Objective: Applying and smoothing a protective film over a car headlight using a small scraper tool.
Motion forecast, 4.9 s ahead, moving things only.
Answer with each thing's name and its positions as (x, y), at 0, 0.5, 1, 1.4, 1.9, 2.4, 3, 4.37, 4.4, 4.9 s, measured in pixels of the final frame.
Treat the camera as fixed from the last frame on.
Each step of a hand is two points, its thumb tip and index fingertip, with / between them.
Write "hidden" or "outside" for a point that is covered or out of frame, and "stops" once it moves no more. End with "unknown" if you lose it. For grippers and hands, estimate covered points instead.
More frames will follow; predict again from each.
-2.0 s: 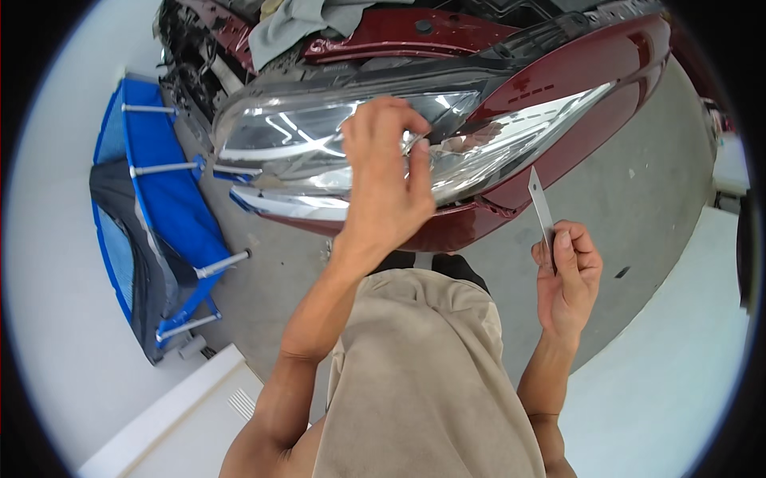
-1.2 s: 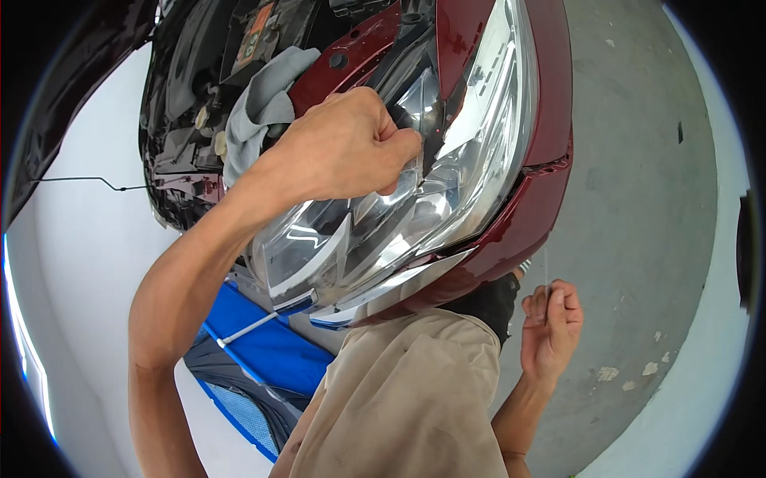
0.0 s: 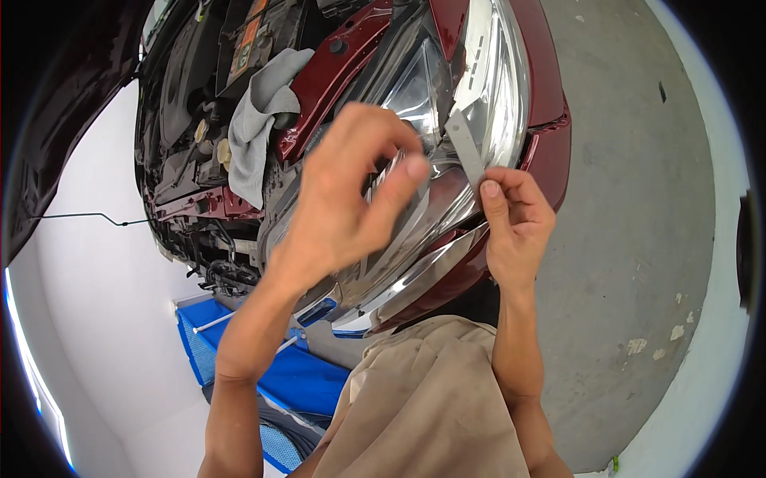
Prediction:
flat metal scraper blade: (466, 149) (443, 110) (438, 115) (439, 112) (440, 111) (430, 122) (438, 108) (434, 109) stops
left hand: (420, 170)/(414, 147) (432, 95)/(414, 102) (421, 96)/(402, 109) (429, 88)/(404, 114) (430, 85)/(402, 119) (424, 91)/(397, 123) (417, 82)/(393, 115) (415, 78)/(404, 90) (417, 78)/(406, 91) (412, 76)/(401, 96)
right hand: (486, 183)/(483, 177) (469, 133)/(477, 131) (463, 135)/(474, 136) (471, 134)/(479, 128) (473, 133)/(482, 126) (463, 140)/(471, 132) (473, 126)/(482, 119) (464, 134)/(474, 135) stops

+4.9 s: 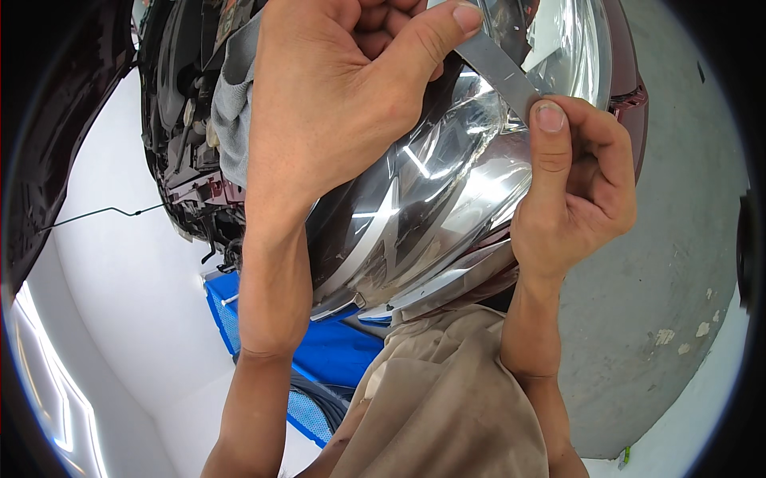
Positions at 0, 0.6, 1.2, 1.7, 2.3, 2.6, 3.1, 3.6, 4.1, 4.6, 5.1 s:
flat metal scraper blade: (490, 62) (530, 83) (732, 181) (582, 229) (624, 234) (595, 196) (578, 124) (561, 108) (555, 104) (553, 100) (552, 97)
left hand: (458, 11)/(442, 41) (465, 23)/(469, 41) (468, 332)/(469, 295) (582, 275)/(568, 279) (589, 238)/(585, 253) (577, 237)/(583, 221) (557, 130)/(574, 145) (526, 114)/(541, 121) (511, 110)/(545, 126) (506, 104)/(541, 121) (498, 101)/(539, 115)
right hand: (537, 102)/(550, 104) (585, 141)/(585, 131) (725, 256)/(713, 235) (574, 316)/(579, 281) (639, 223)/(611, 200) (635, 182)/(629, 181) (587, 124)/(576, 120) (581, 111)/(563, 95) (576, 106)/(561, 94) (571, 100)/(555, 90) (568, 97)/(552, 87)

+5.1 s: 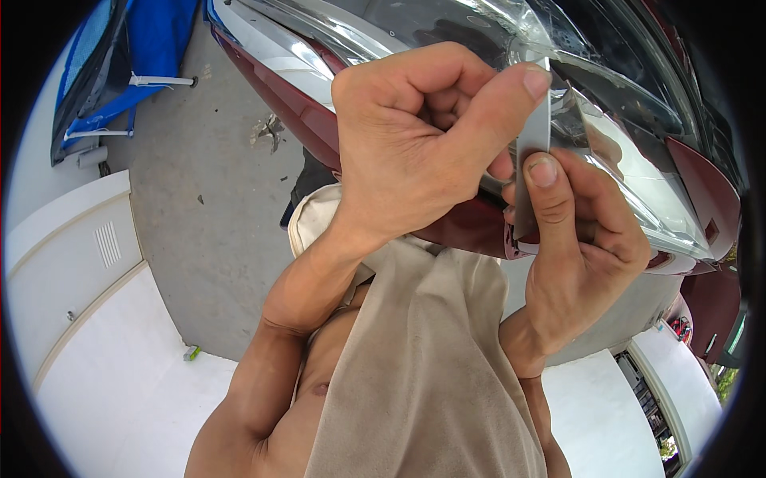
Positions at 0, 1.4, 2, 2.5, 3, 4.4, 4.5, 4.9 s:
flat metal scraper blade: (534, 140) (531, 146) (533, 140) (504, 172) (566, 175) (513, 173) (514, 174) (521, 166)
left hand: (537, 75)/(514, 120) (525, 83)/(506, 127) (528, 74)/(506, 127) (506, 91)/(495, 124) (521, 126)/(511, 147) (507, 153)/(505, 163) (507, 142)/(504, 156) (516, 129)/(503, 159)

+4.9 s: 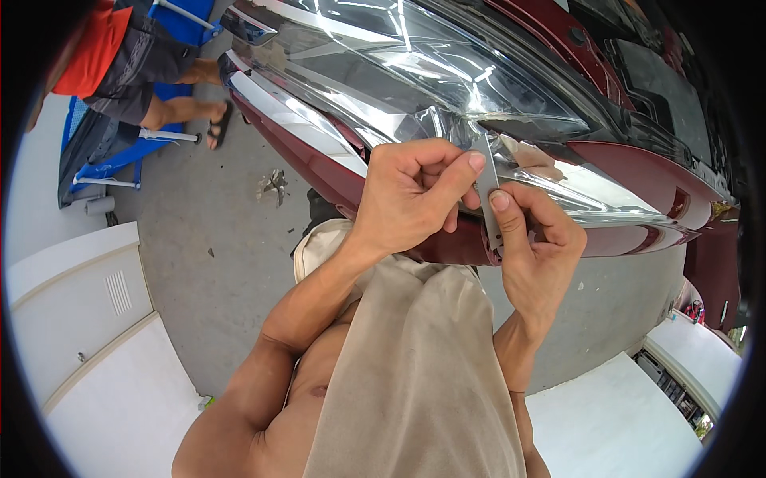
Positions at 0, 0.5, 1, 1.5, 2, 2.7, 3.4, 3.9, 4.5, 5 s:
flat metal scraper blade: (488, 185) (485, 188) (487, 164) (491, 182) (487, 173) (534, 193) (518, 232) (521, 261) (510, 271) (500, 260)
thin strip of clear film: hidden hidden hidden hidden hidden (375, 59) (470, 107) (357, 51) (435, 105) (382, 118)
left hand: (478, 160)/(475, 183) (474, 158)/(469, 186) (479, 129)/(472, 167) (482, 149)/(473, 189) (477, 142)/(469, 178) (370, 52)/(354, 108) (461, 98)/(437, 149) (358, 45)/(340, 94) (438, 104)/(403, 151) (390, 116)/(363, 157)
right hand: (496, 191)/(496, 191) (493, 195)/(496, 195) (495, 169)/(497, 170) (497, 188)/(499, 188) (494, 177)/(498, 175) (541, 199)/(536, 190) (526, 237)/(520, 226) (529, 270)/(521, 256) (514, 280)/(507, 269) (506, 270)/(497, 259)

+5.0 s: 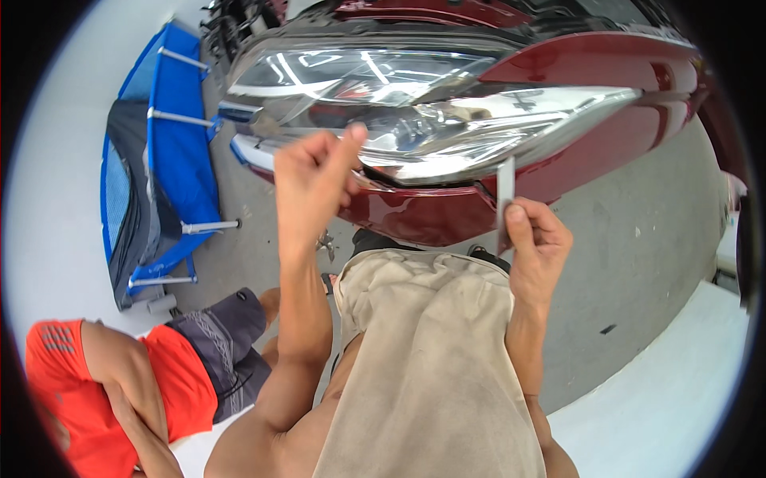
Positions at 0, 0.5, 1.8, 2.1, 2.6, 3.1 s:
flat metal scraper blade: (505, 203) (470, 238) (487, 110) (483, 123) (487, 117) (486, 112)
left hand: (363, 127)/(361, 165) (471, 221)/(465, 238) (397, 18)/(412, 13) (511, 45)/(548, 81) (503, 70)/(525, 100) (502, 70)/(518, 95)
right hand: (512, 208)/(504, 204) (483, 240)/(451, 245) (487, 112)/(494, 111) (492, 130)/(501, 130) (489, 128)/(497, 130) (485, 127)/(493, 126)

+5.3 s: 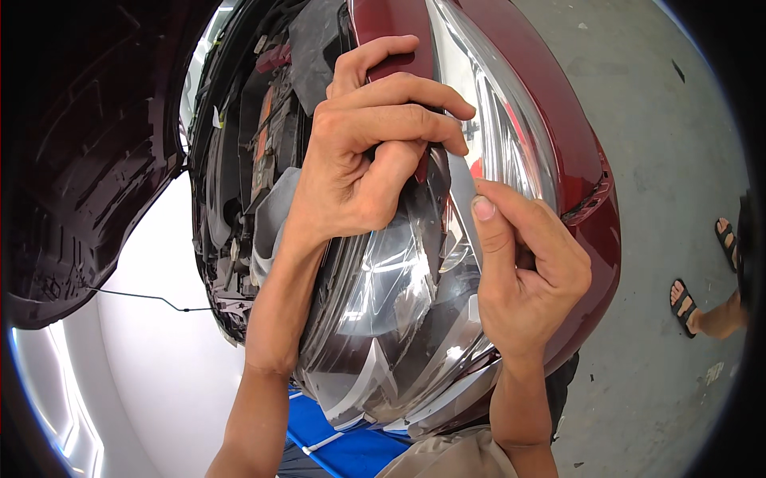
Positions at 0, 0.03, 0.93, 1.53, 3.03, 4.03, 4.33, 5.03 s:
flat metal scraper blade: (464, 201) (465, 201) (461, 212) (456, 262) (529, 264) (459, 136) (448, 131) (435, 150)
left hand: (412, 147)/(446, 146) (412, 147)/(446, 146) (405, 146)/(438, 152) (397, 150)/(424, 159) (381, 319)/(376, 242) (372, 129)/(401, 121) (364, 140)/(393, 132) (352, 187)/(372, 173)
right hand: (482, 202)/(485, 185) (482, 203)/(485, 186) (475, 210)/(480, 197) (479, 265)/(478, 247) (546, 225)/(527, 213) (487, 144)/(477, 150) (462, 158)/(466, 138) (448, 191)/(452, 168)

